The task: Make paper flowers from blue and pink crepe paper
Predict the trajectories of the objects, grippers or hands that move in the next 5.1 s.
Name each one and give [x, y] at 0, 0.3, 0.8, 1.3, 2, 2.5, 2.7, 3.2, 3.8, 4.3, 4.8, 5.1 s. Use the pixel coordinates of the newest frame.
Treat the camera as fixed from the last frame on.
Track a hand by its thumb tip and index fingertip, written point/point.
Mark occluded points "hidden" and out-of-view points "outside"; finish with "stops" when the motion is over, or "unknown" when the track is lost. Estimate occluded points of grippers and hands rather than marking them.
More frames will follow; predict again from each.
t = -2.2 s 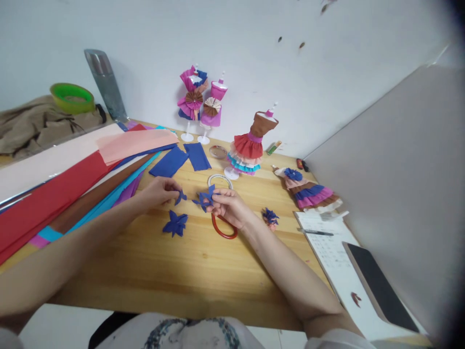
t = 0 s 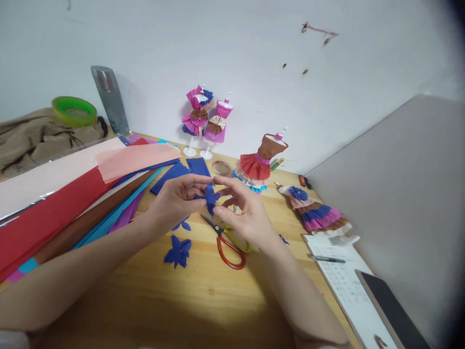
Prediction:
blue paper flower cutout with bead center: [211, 198] [210, 201] [211, 198] [210, 199] [208, 201] [191, 175] [193, 177] [193, 174] [202, 183] [203, 188] [204, 193] [205, 192]
blue four-petal paper cutout: [182, 225] [182, 225] [182, 225] [182, 225] [182, 225] [182, 225] [182, 225] [208, 199] [212, 200] [207, 191] [205, 194] [205, 194]
left hand: [212, 204]/[213, 184] [211, 204]/[216, 183] [210, 194]/[211, 184] [215, 204]/[206, 201] [211, 203]/[206, 205] [193, 182]/[192, 185] [193, 181]/[192, 183] [195, 182]/[193, 183] [204, 190]/[202, 191] [205, 196]/[203, 198] stops
right hand: [211, 207]/[211, 180] [210, 210]/[208, 185] [212, 202]/[219, 206] [210, 202]/[216, 206] [206, 201]/[214, 203] [186, 209]/[185, 207] [179, 220]/[178, 218] [207, 197]/[214, 198] [211, 195]/[218, 195] [209, 191]/[214, 192] stops

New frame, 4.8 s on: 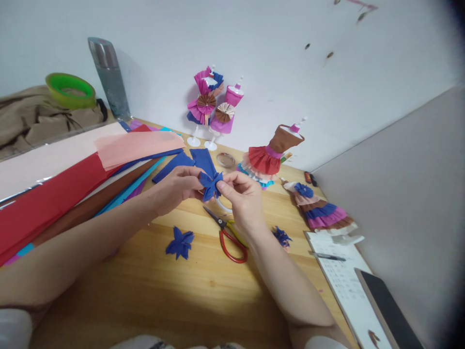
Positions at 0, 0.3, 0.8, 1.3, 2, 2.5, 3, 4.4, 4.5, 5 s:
left hand: [208, 188]/[213, 190] [208, 190]/[212, 193] [214, 183]/[210, 191] [214, 179]/[206, 190] [214, 177]/[206, 191] [215, 174]/[209, 182] [211, 179]/[204, 192] [206, 193]/[205, 204] [208, 194]/[206, 205] [212, 189]/[204, 201]

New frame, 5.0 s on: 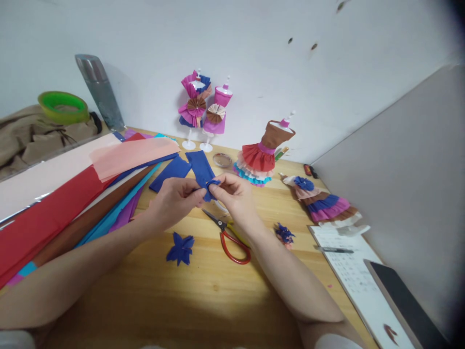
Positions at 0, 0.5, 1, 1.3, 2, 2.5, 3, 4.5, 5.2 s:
left hand: [206, 193]/[199, 205] [203, 193]/[197, 205] [203, 183]/[199, 202] [205, 192]/[200, 203] [210, 194]/[201, 204] [213, 196]/[204, 204] [210, 195]/[202, 203] [216, 197]/[215, 192] [209, 196]/[202, 199]
right hand: [208, 186]/[211, 189] [210, 187]/[208, 187] [208, 191]/[209, 193] [209, 190]/[209, 194] [207, 190]/[209, 193] [209, 188]/[212, 190] [205, 189]/[210, 191] [205, 191]/[205, 178] [206, 196]/[206, 179]

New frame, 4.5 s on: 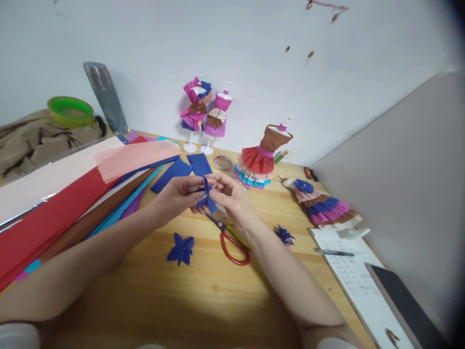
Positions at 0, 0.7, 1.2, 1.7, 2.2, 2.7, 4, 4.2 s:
scissors with red and yellow handles: [230, 236] [230, 236] [230, 236] [230, 236] [228, 244] [250, 242] [234, 223] [233, 223]
left hand: [216, 197]/[215, 193] [209, 196]/[203, 199] [208, 204]/[204, 209] [207, 193]/[201, 198] [212, 197]/[206, 203] [213, 200]/[205, 204] [206, 206]/[208, 208] [208, 205]/[208, 208]
right hand: [206, 192]/[206, 180] [206, 197]/[206, 180] [203, 190]/[214, 200] [231, 225]/[228, 220] [241, 252]/[223, 226] [262, 283]/[240, 223] [222, 233]/[225, 207] [222, 232]/[224, 207]

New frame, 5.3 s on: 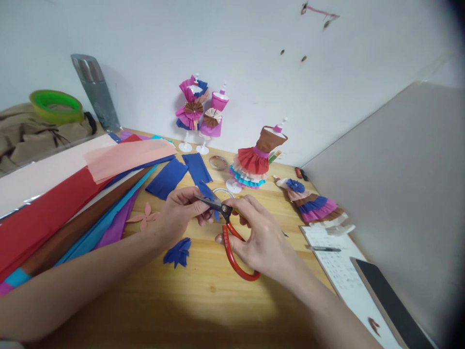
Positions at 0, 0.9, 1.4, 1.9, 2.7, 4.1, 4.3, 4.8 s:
scissors with red and yellow handles: [232, 222] [240, 218] [232, 218] [232, 220] [231, 221] [251, 219] [248, 223] [229, 241]
blue paper flower cutout with bead center: [211, 202] [204, 216] [208, 220] [207, 220] [208, 221] [206, 216] [204, 215] [207, 206]
blue four-petal paper cutout: [211, 204] [204, 219] [208, 222] [208, 222] [208, 223] [206, 218] [204, 217] [207, 207]
left hand: [215, 204]/[211, 208] [210, 219]/[209, 220] [214, 218]/[211, 219] [217, 220]/[212, 223] [218, 220]/[214, 223] [211, 220]/[208, 220] [209, 220]/[205, 219] [210, 208]/[207, 209]
right hand: [220, 232]/[222, 208] [242, 223]/[225, 211] [228, 227]/[216, 212] [227, 228]/[218, 216] [231, 226]/[216, 210] [237, 219]/[235, 200] [241, 225]/[235, 207] [231, 223]/[221, 217]

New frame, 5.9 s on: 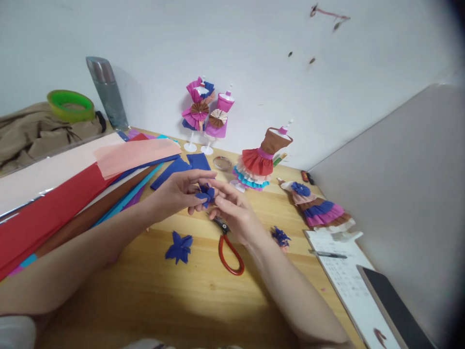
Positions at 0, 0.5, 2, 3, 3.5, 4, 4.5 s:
blue paper flower cutout with bead center: [208, 195] [205, 193] [209, 202] [210, 204] [193, 243] [186, 252] [185, 247]
blue four-petal paper cutout: [207, 196] [204, 194] [209, 201] [197, 200] [196, 206] [195, 212] [195, 212]
layered blue paper flower: [179, 248] [179, 248] [179, 248] [179, 248] [179, 248] [186, 256] [185, 249]
left hand: [209, 203]/[219, 177] [206, 197]/[208, 180] [206, 202]/[207, 196] [195, 195]/[200, 195] [196, 197]/[197, 225] [182, 263]/[180, 263] [185, 253]/[184, 248]
right hand: [215, 197]/[205, 184] [211, 204]/[212, 183] [209, 200]/[214, 201] [213, 208]/[219, 210] [197, 245]/[202, 243] [189, 268]/[194, 269] [190, 252]/[192, 256]

